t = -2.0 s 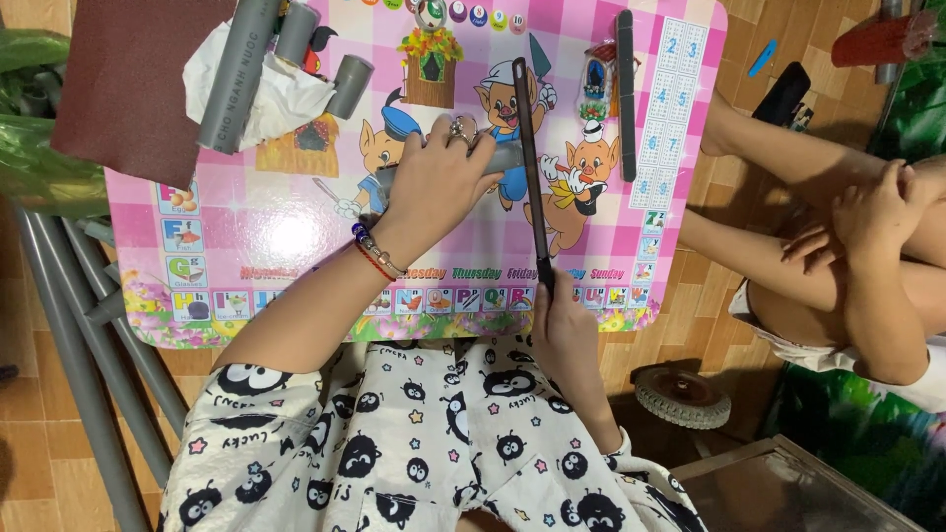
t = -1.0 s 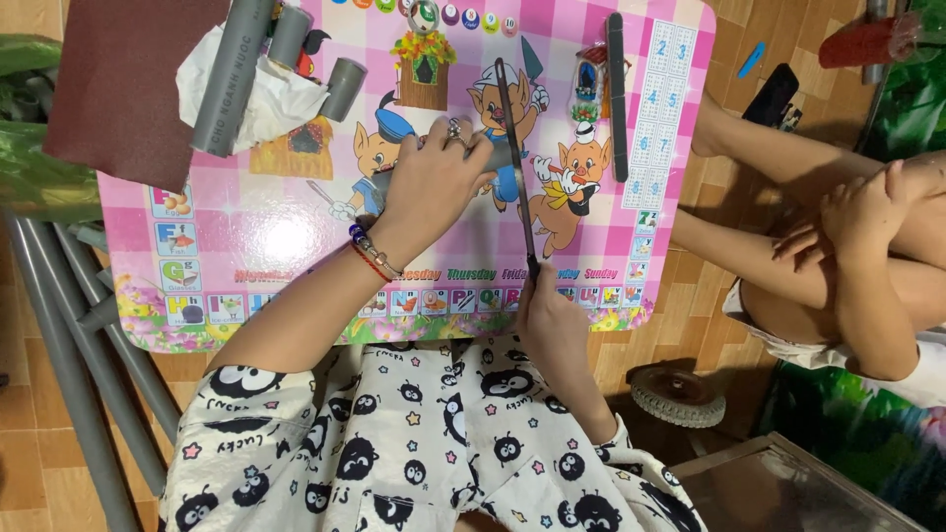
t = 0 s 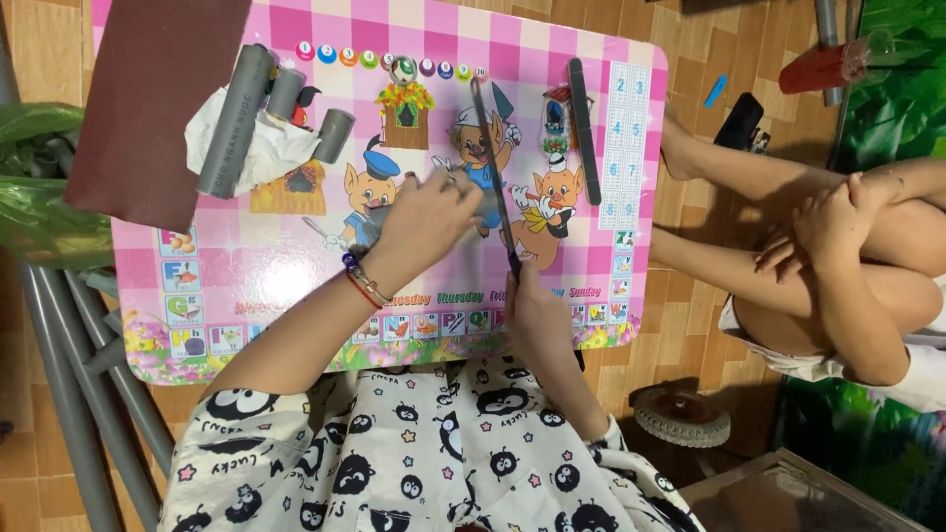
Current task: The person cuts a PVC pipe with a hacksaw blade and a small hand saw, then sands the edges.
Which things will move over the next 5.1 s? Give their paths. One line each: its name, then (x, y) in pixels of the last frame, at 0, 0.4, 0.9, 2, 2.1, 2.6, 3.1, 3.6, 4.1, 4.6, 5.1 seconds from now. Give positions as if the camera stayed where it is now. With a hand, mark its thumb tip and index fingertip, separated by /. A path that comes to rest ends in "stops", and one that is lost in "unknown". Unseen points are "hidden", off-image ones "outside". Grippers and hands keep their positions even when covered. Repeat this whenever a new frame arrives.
small black hand saw: (497, 185) (493, 174) (491, 139) (492, 149) (484, 142) (491, 164) (499, 196) (533, 195) (502, 189) (544, 182) (514, 195)
right hand: (513, 273)/(520, 274) (511, 268)/(518, 271) (506, 244)/(516, 235) (510, 242)/(515, 242) (508, 237)/(514, 236) (510, 251)/(516, 252) (518, 288)/(527, 291) (548, 290)/(548, 296) (520, 284)/(524, 283) (543, 276)/(548, 280) (534, 287)/(538, 291)

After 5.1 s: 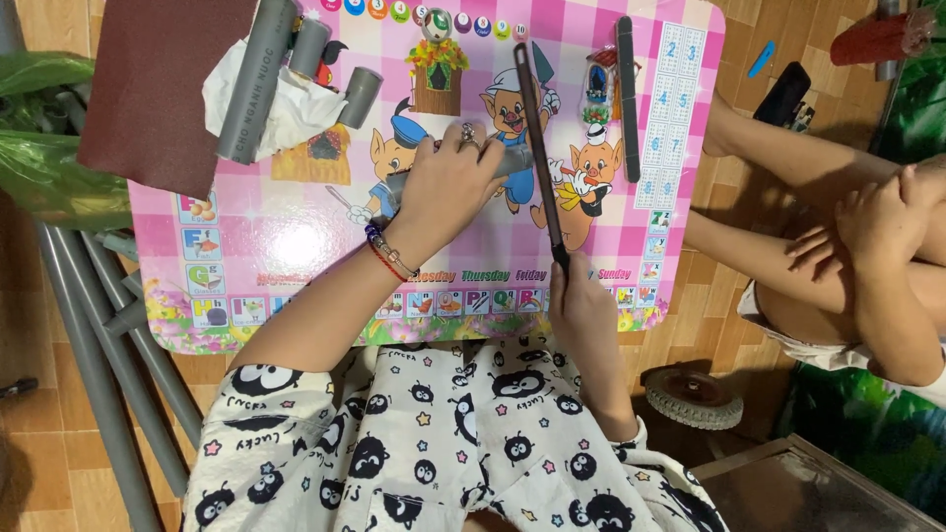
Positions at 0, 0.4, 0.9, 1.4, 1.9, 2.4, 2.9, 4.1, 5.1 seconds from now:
small black hand saw: (542, 166) (529, 167) (521, 132) (524, 166) (518, 150) (505, 105) (512, 122) (520, 145) (516, 153)
right hand: (558, 266)/(562, 269) (545, 264)/(549, 266) (536, 236)/(543, 239) (540, 254)/(548, 254) (539, 252)/(549, 246) (527, 218)/(533, 212) (534, 227)/(540, 231) (534, 249)/(543, 249) (537, 253)/(546, 256)

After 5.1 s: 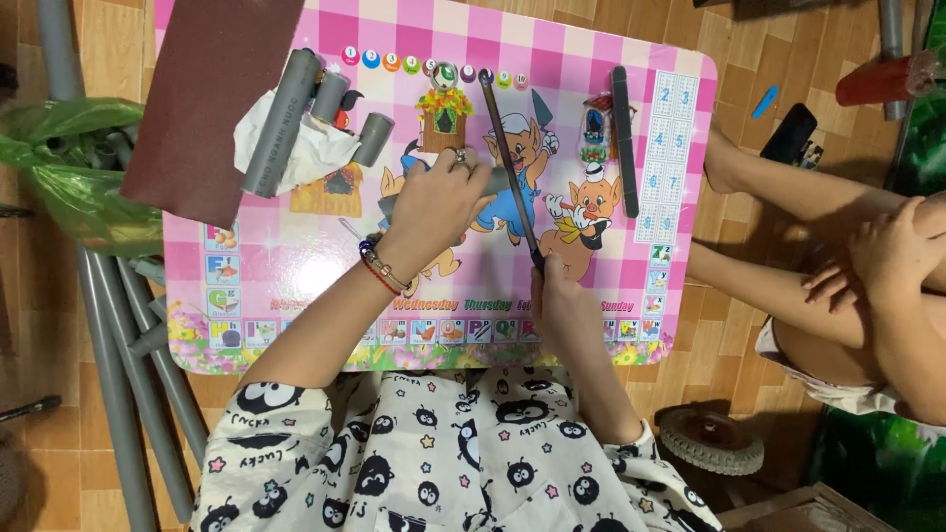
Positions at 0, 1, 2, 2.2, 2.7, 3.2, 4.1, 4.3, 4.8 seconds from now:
small black hand saw: (513, 180) (518, 207) (538, 238) (584, 219) (536, 211) (521, 207) (524, 211) (513, 160) (519, 183)
right hand: (536, 274)/(544, 276) (537, 294)/(545, 296) (561, 319)/(565, 321) (591, 322)/(595, 324) (551, 300)/(556, 304) (540, 297)/(544, 298) (544, 297)/(551, 299) (531, 256)/(538, 258) (533, 273)/(543, 272)

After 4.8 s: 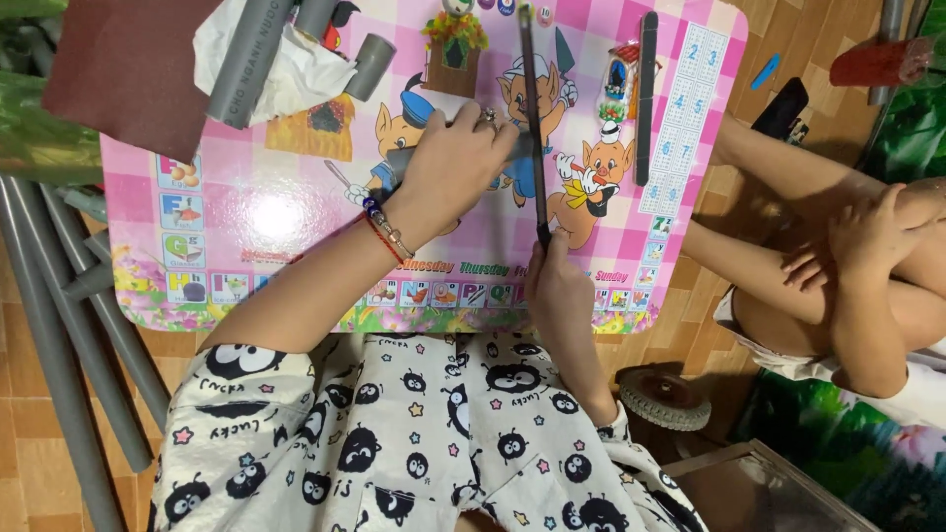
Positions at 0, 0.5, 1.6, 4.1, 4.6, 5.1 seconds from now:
small black hand saw: (535, 140) (536, 134) (529, 137) (514, 153) (500, 145) (500, 146)
short gray PVC pipe: (460, 154) (459, 154) (457, 142) (440, 134) (430, 134) hidden
left hand: (499, 152)/(498, 129) (485, 141)/(496, 111) (491, 142)/(491, 104) (478, 142)/(472, 118) (473, 137)/(470, 108) unknown
right hand: (538, 241)/(548, 241) (538, 244)/(551, 239) (527, 207)/(540, 205) (510, 218)/(527, 202) (502, 216)/(517, 201) (500, 207)/(514, 197)

